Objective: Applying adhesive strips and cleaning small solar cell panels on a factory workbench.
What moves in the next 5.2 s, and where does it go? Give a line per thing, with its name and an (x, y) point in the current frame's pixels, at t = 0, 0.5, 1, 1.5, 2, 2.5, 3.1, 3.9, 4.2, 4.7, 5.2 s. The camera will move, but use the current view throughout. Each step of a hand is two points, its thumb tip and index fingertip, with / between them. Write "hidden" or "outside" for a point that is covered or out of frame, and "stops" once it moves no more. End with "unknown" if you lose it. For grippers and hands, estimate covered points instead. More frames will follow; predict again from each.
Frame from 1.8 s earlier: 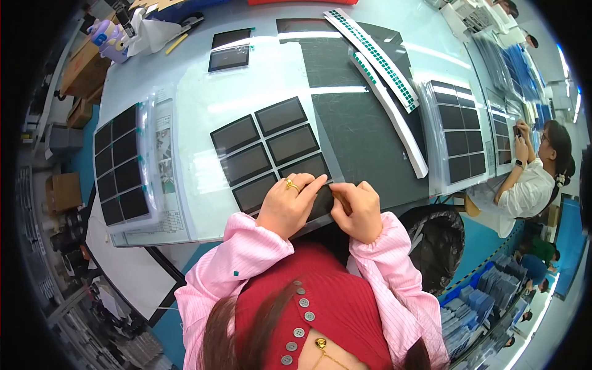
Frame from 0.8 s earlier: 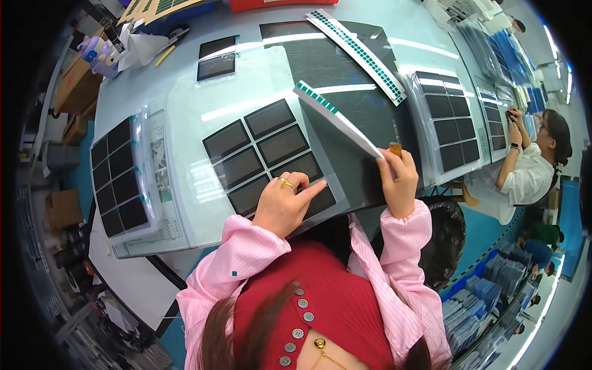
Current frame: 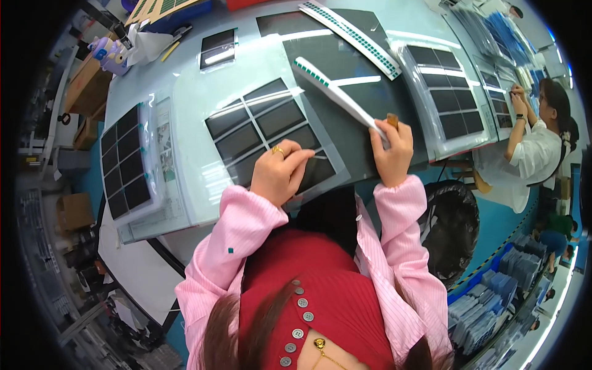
white backing strip with a few green tabs: (346, 101) (354, 93) (355, 92) (355, 92) (354, 93) (357, 93) (359, 97) (348, 127) (363, 126) (362, 120) (356, 119)
small amber scraper: (392, 120) (395, 113) (396, 112) (397, 112) (395, 110) (396, 110) (401, 118) (397, 133) (395, 140) (356, 109) (358, 133)
left hand: (303, 159)/(309, 154) (298, 151)/(304, 147) (300, 148)/(304, 144) (299, 148)/(305, 144) (298, 149)/(303, 146) (300, 149)/(304, 146) (305, 155)/(310, 150) (296, 143)/(303, 117) (298, 151)/(308, 119) (299, 148)/(311, 117) (317, 166)/(315, 156)

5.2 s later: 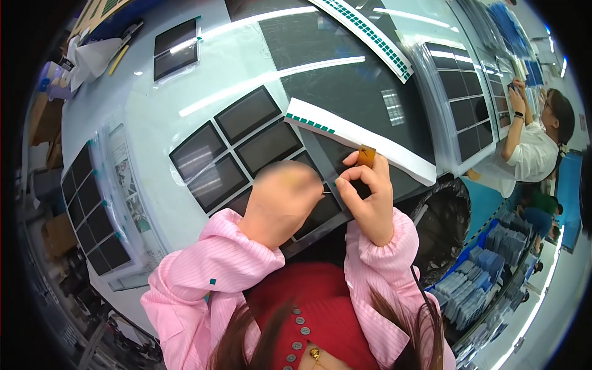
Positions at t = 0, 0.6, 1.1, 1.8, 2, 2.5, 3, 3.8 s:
small amber scraper: (366, 156) (354, 156) (357, 156) (353, 155) (356, 160) (362, 158) (360, 154) (315, 154)
left hand: (317, 198)/(316, 190) (312, 207)/(312, 201) (313, 206)/(312, 199) (301, 212)/(317, 205) (300, 211)/(320, 201) (299, 199)/(315, 175) (287, 184)/(296, 165) (287, 179)/(296, 166)
right hand: (340, 184)/(346, 181) (334, 187)/(340, 184) (336, 184)/(340, 181) (331, 187)/(339, 181) (333, 190)/(340, 183) (321, 199)/(339, 172) (336, 173)/(338, 165) (318, 162)/(312, 138)

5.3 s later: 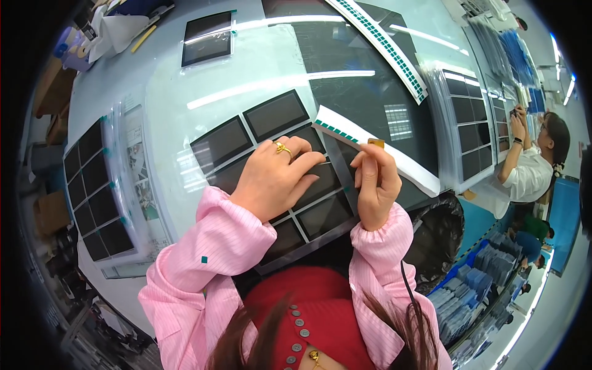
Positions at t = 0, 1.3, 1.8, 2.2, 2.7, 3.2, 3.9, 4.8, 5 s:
small amber scraper: (376, 144) (362, 137) (362, 136) (358, 133) (361, 138) (363, 130) (356, 124) (322, 129) (317, 129)
left hand: (313, 177)/(319, 164) (309, 188)/(319, 180) (307, 188)/(319, 180) (300, 190)/(314, 179) (295, 188)/(316, 178) (302, 193)/(326, 161) (290, 154)/(295, 125) (290, 147)/(302, 138) (287, 147)/(302, 138)
right hand: (364, 159)/(362, 144) (335, 162)/(341, 161) (335, 161)/(342, 159) (332, 158)/(339, 157) (331, 177)/(342, 160) (337, 152)/(343, 147) (343, 139)/(338, 131) (323, 135)/(315, 112) (320, 135)/(310, 113)

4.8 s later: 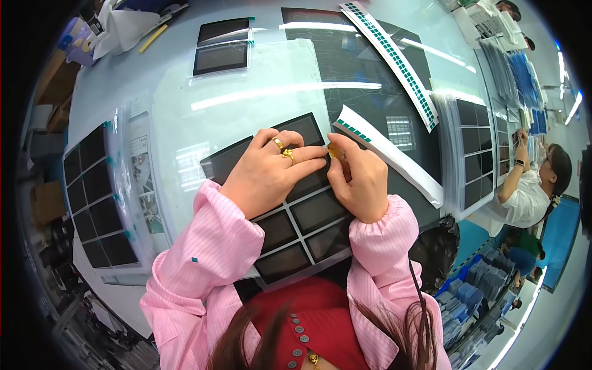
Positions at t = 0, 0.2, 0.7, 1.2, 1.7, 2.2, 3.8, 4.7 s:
small amber scraper: (336, 154) (331, 154) (344, 148) (343, 131) (399, 135) (362, 127) (357, 125) (349, 106)
left hand: (303, 169)/(316, 162) (300, 169)/(315, 162) (298, 167)/(318, 155) (294, 170)/(311, 164) (295, 167)/(307, 163) (296, 167)/(307, 164) (293, 179)/(319, 169) (299, 160)/(281, 101)
right hand: (336, 159)/(330, 136) (333, 159)/(326, 138) (339, 158)/(339, 137) (327, 156)/(330, 148) (372, 143)/(376, 140) (340, 153)/(346, 151) (333, 153)/(340, 149) (314, 133)/(332, 121)

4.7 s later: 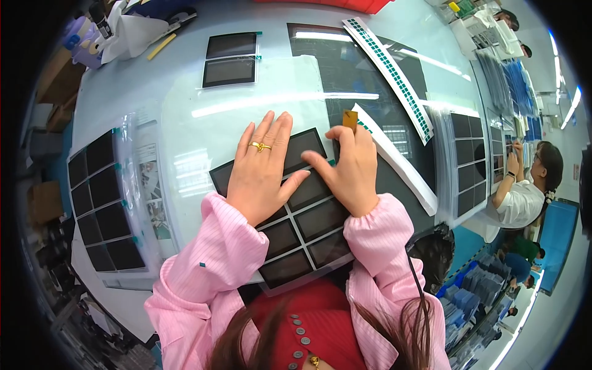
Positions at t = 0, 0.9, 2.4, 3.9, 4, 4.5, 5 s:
small amber scraper: (350, 120) (327, 128) (389, 114) (344, 106) (343, 106) (343, 105) (353, 102)
small green adhesive tab: hidden hidden (368, 125) (317, 130) (315, 131) (319, 129) (319, 129)
left hand: (302, 171)/(287, 115) (300, 155)/(308, 143) (310, 138)/(305, 132) (307, 150)/(303, 148) (306, 149)/(303, 147) (293, 158)/(305, 148) (303, 162)/(314, 134)
right hand: (317, 146)/(334, 134) (326, 139)/(323, 110) (370, 130)/(376, 131) (321, 132)/(328, 129) (318, 132)/(326, 129) (320, 132)/(327, 127) (329, 125)/(333, 125)

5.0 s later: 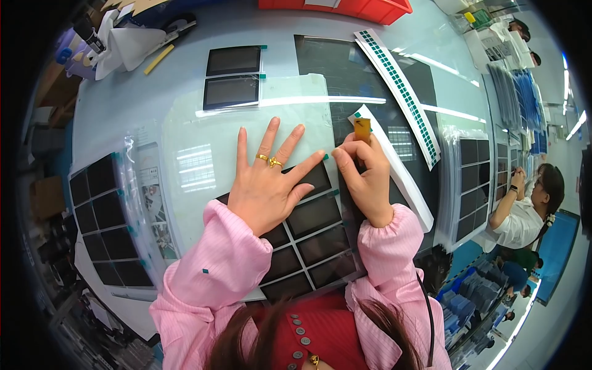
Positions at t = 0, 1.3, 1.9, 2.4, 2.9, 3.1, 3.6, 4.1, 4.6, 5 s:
white backing strip with a few green tabs: (398, 167) (378, 231) (372, 226) stops
small amber scraper: (362, 129) (384, 213) (360, 243) (340, 249) (353, 247) (351, 242) (358, 234) (368, 230) (365, 219) (371, 224)
clear sheet with eight dark panels: (287, 225) (292, 221) (303, 216) stops
small green adhesive tab: (334, 192) (333, 174) (334, 159) stops
small green adhesive tab: (326, 156) (318, 146) (310, 130) stops
left hand: (308, 188)/(320, 160) (294, 283)/(320, 266) (306, 271)/(318, 263) (312, 266)/(321, 260) (313, 264)/(329, 254) (313, 265)/(330, 257) (310, 266)/(325, 262) (311, 262)/(323, 255) stops
right hand: (336, 153)/(340, 152) (368, 226)/(370, 216) (344, 258)/(348, 252) (329, 264)/(337, 265) (343, 263)/(352, 267) (339, 259)/(346, 262) (341, 254)/(344, 250) (338, 246)/(342, 242) (341, 240)/(345, 240) (343, 247)/(350, 245)

